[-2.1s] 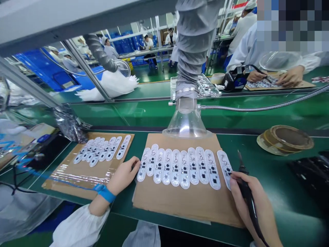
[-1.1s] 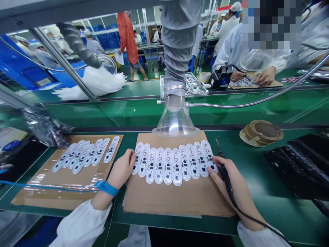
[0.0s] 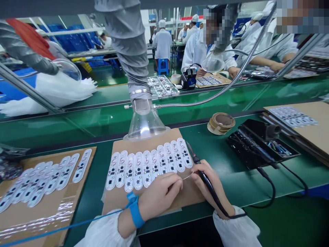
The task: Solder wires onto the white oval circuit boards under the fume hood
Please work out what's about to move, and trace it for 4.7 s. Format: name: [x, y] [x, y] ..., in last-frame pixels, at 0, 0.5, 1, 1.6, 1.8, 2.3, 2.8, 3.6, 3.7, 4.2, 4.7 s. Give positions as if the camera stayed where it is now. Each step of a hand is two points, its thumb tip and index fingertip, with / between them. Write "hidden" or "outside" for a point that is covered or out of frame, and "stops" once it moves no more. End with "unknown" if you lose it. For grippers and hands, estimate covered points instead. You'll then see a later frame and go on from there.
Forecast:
black soldering iron: [205, 180] [222, 183] [232, 181] [234, 185] [235, 185] [234, 185] [232, 185] [229, 184] [229, 184] [226, 187] [222, 188]
thin solder wire: [186, 178] [187, 174] [170, 165] [170, 165] [170, 165] [171, 165] [170, 165] [170, 165] [170, 165] [167, 164] [166, 165]
left hand: [180, 181]/[178, 193] [166, 173]/[158, 185] [161, 166]/[159, 171] [159, 165]/[156, 169] [159, 165]/[156, 169] [160, 165]/[157, 169] [160, 165]/[157, 170] [160, 165]/[157, 170] [161, 165]/[158, 170] [157, 162]/[154, 167] [158, 164]/[155, 168]
right hand: [193, 174]/[192, 174] [208, 172]/[206, 179] [219, 171]/[221, 174] [220, 172]/[220, 179] [219, 172]/[219, 179] [220, 173]/[219, 179] [218, 173]/[217, 177] [214, 173]/[214, 178] [214, 173]/[213, 177] [213, 175]/[211, 180] [210, 176]/[209, 183]

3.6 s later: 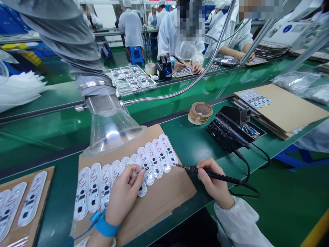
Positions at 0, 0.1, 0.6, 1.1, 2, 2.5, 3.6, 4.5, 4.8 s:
black soldering iron: [213, 175] [213, 175] [211, 179] [208, 181] [207, 180] [205, 180] [205, 180] [199, 185] [200, 186]
thin solder wire: [154, 167] [154, 167] [150, 166] [150, 167] [150, 168] [150, 169] [150, 169] [144, 175] [146, 175]
left hand: [142, 169]/[140, 175] [143, 170]/[141, 175] [138, 168]/[135, 173] [139, 169]/[137, 174] [139, 169]/[137, 174] [139, 169]/[137, 175] [140, 170]/[138, 175] [133, 179]/[132, 183] [134, 178]/[134, 183]
right hand: [199, 167]/[199, 170] [199, 166]/[199, 170] [198, 169]/[196, 174] [195, 171]/[195, 177] [195, 170]/[194, 176] [192, 171]/[192, 176] [192, 172]/[191, 176] [187, 175]/[185, 178] [189, 175]/[188, 181]

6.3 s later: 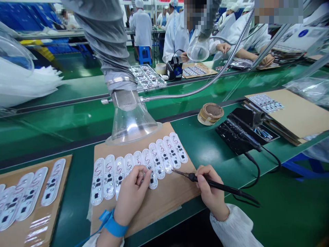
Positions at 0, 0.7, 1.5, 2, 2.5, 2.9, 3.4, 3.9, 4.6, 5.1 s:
black soldering iron: [211, 183] [211, 183] [210, 182] [207, 182] [213, 183] [205, 187] [203, 184] [203, 185] [200, 186] [199, 187]
thin solder wire: [158, 170] [160, 170] [160, 170] [159, 170] [153, 169] [146, 171] [151, 175] stops
left hand: [148, 171]/[147, 177] [151, 171]/[149, 177] [150, 171]/[149, 177] [150, 171]/[149, 177] [143, 171]/[145, 175] [136, 172]/[136, 174] [141, 177]/[142, 181] stops
right hand: [199, 172]/[198, 179] [199, 171]/[198, 179] [198, 172]/[196, 178] [195, 173]/[193, 178] [201, 173]/[198, 178] [192, 175]/[190, 181] [191, 174]/[191, 182] [190, 174]/[189, 182] [187, 175]/[186, 183] [185, 177]/[185, 183]

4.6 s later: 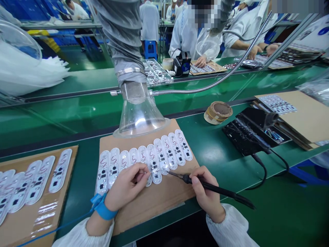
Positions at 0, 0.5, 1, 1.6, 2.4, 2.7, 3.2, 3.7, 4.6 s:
black soldering iron: [207, 185] [205, 186] [204, 186] [207, 185] [203, 188] [206, 190] [202, 193] [201, 193] [199, 193]
thin solder wire: [156, 171] [156, 171] [155, 172] [153, 172] [150, 177] [150, 178] [150, 179] stops
left hand: [147, 172]/[147, 176] [147, 172]/[147, 177] [146, 173]/[147, 178] [143, 174]/[145, 178] [141, 181]/[142, 184] [141, 180]/[142, 184] [140, 180]/[141, 184] [141, 181]/[143, 185] [140, 182]/[141, 188]
right hand: [193, 173]/[191, 180] [191, 175]/[190, 181] [191, 176]/[189, 181] [193, 174]/[191, 180] [190, 176]/[188, 182] [192, 178]/[190, 183] [189, 181]/[187, 188] [186, 182]/[185, 188] [184, 183]/[183, 187]

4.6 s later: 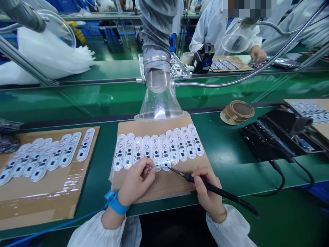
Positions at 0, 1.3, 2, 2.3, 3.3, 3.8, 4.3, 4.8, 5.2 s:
black soldering iron: [208, 186] [198, 183] [197, 183] [195, 184] [195, 185] [194, 185] [193, 186] [184, 188] [178, 190]
thin solder wire: [160, 167] [152, 165] [153, 166] [153, 166] [153, 167] [153, 168] [151, 167] [167, 183] [162, 186]
left hand: [152, 167]/[152, 172] [144, 165]/[148, 167] [146, 166]/[149, 168] [146, 165]/[149, 168] [146, 166]/[149, 170] [146, 166]/[148, 170] [143, 166]/[146, 171] [166, 184]/[165, 187] [158, 185]/[155, 189]
right hand: [193, 174]/[192, 179] [187, 171]/[184, 176] [186, 172]/[183, 177] [184, 173]/[182, 177] [182, 173]/[180, 177] [181, 175]/[179, 177] [180, 176]/[178, 177] [169, 187]/[168, 183] [167, 179]/[166, 185]

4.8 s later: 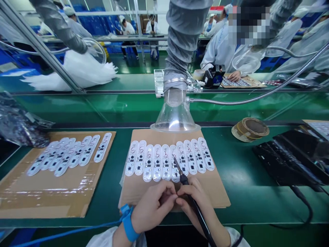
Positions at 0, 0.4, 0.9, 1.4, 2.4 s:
black soldering iron: [194, 204] [188, 205] [186, 195] [196, 195] [194, 198]
thin solder wire: [177, 196] [171, 198] [129, 160] [137, 165] [143, 170]
left hand: [175, 196]/[173, 200] [167, 197]/[164, 201] [123, 158]/[121, 163] [133, 163]/[130, 165] [134, 165]/[134, 167]
right hand: [179, 199]/[177, 196] [177, 191]/[175, 198] [177, 186]/[172, 181] [185, 187]/[185, 186] [182, 189]/[182, 189]

